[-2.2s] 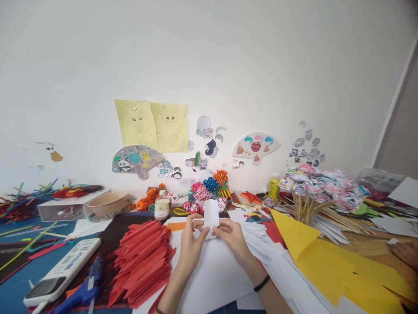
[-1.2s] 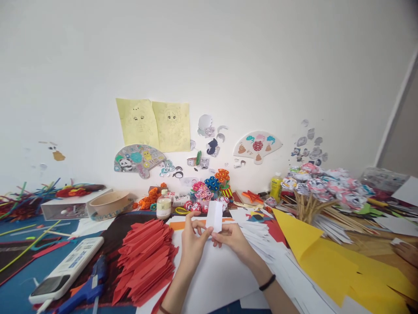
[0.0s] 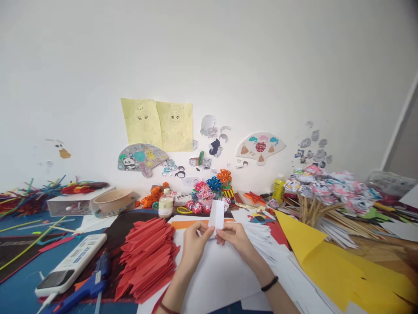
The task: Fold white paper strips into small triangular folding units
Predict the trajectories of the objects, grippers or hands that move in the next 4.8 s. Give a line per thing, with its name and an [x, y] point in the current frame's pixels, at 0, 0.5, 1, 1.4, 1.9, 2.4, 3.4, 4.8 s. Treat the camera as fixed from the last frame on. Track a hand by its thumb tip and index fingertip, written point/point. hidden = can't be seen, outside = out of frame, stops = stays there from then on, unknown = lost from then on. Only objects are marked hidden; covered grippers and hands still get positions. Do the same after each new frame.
white folded paper unit: [217, 216] [220, 216] [220, 218] [219, 219] [220, 218] [217, 223] [217, 238] [219, 237]

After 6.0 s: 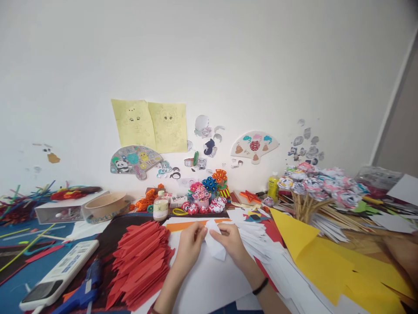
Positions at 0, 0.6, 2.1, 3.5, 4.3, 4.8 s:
white folded paper unit: [215, 240] [209, 228] [214, 224] [214, 222] stops
left hand: [207, 229]/[206, 236] [202, 224]/[201, 225] [209, 236]/[215, 239] [206, 227]/[205, 235] [210, 229]/[210, 239] [208, 229]/[207, 238]
right hand: [211, 230]/[213, 239] [215, 224]/[217, 213] [216, 230]/[220, 240] [211, 232]/[209, 232] [215, 228]/[215, 233] [211, 229]/[212, 235]

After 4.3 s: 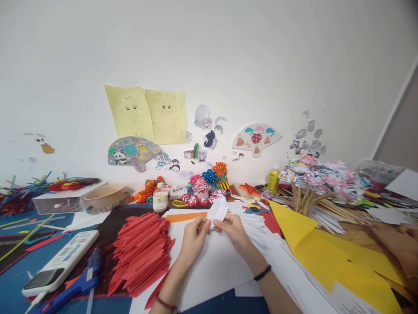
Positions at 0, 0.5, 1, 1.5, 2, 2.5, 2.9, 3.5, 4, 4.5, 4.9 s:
white folded paper unit: [217, 212] [216, 212] [212, 228] [218, 241] [217, 243] [218, 244] [217, 244] [218, 245] stops
left hand: [210, 221]/[210, 230] [208, 221]/[207, 230] [204, 226]/[202, 232] [205, 243]/[207, 247] [206, 243]/[209, 244] [206, 245]/[211, 242] [206, 243]/[212, 241] [210, 242]/[216, 244] [215, 250]/[212, 255] [214, 251]/[212, 256] [209, 254]/[211, 256]
right hand: [215, 220]/[215, 225] [212, 221]/[212, 226] [222, 219]/[222, 220] [225, 240]/[226, 239] [226, 243]/[226, 241] [228, 243]/[226, 240] [226, 242]/[222, 239] [224, 243]/[221, 244] [224, 240]/[225, 248] [223, 244]/[227, 252] [224, 246]/[227, 251]

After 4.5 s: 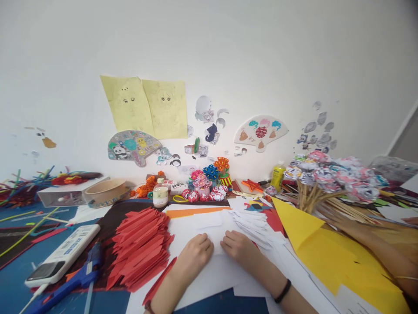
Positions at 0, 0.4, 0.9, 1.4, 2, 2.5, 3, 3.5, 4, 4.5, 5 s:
white folded paper unit: [218, 245] [218, 245] [217, 244] [216, 239] [218, 229] [215, 245] [215, 246] [215, 248] stops
left hand: [213, 249]/[210, 254] [207, 252]/[209, 254] [206, 243]/[213, 242] [206, 237]/[209, 241] [218, 238]/[214, 240] [208, 243]/[208, 246] [207, 244]/[209, 244] [205, 245]/[209, 243] [204, 246]/[211, 245] [209, 248]/[212, 246] [211, 247]/[215, 246]
right hand: [222, 243]/[226, 250] [224, 244]/[226, 249] [228, 245]/[225, 250] [220, 242]/[221, 249] [221, 232]/[222, 234] [221, 245]/[222, 241] [224, 247]/[222, 244] [227, 246]/[224, 246] [226, 247]/[223, 246] [226, 246]/[220, 245] [223, 244]/[220, 243]

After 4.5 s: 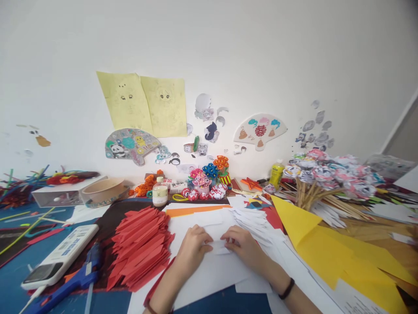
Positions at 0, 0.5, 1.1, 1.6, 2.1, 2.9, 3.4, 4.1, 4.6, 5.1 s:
left hand: [210, 246]/[213, 244] [213, 245]/[216, 244] [214, 247]/[216, 243] [215, 248]/[213, 253] [215, 249]/[211, 255] [215, 251]/[210, 256] [214, 254]/[209, 256] [214, 247]/[211, 248] [213, 246]/[212, 245] [213, 247]/[212, 245]
right hand: [228, 244]/[222, 243] [225, 242]/[222, 241] [222, 247]/[219, 242] [223, 245]/[221, 246] [228, 240]/[227, 246] [227, 243]/[231, 250] [225, 252]/[217, 252] [236, 242]/[225, 244] [224, 246]/[222, 246] [226, 247]/[223, 246]

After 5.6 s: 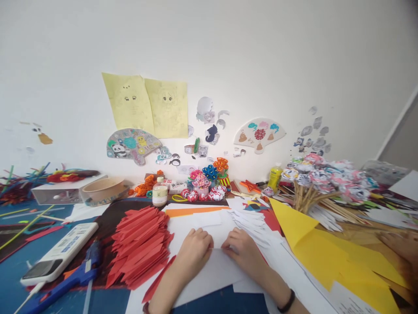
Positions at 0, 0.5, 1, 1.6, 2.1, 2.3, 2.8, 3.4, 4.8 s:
white folded paper unit: [217, 249] [218, 252] [221, 247] [221, 248] [222, 250] [222, 245] [223, 240] [257, 219] hidden
white paper strip: [210, 221] [210, 221] [210, 221] [210, 221] [210, 221] [210, 221] [210, 221] [208, 220] [203, 209]
left hand: [209, 246]/[211, 249] [212, 257]/[209, 258] [215, 247]/[213, 250] [214, 245]/[215, 251] [217, 249]/[219, 255] [216, 242]/[216, 253] [216, 232]/[212, 238] [196, 228]/[198, 230] [195, 216]/[195, 223]
right hand: [226, 246]/[225, 252] [228, 253]/[224, 258] [230, 244]/[229, 253] [227, 248]/[228, 256] [225, 250]/[226, 256] [228, 244]/[229, 251] [231, 243]/[227, 240] [264, 219]/[259, 221] unknown

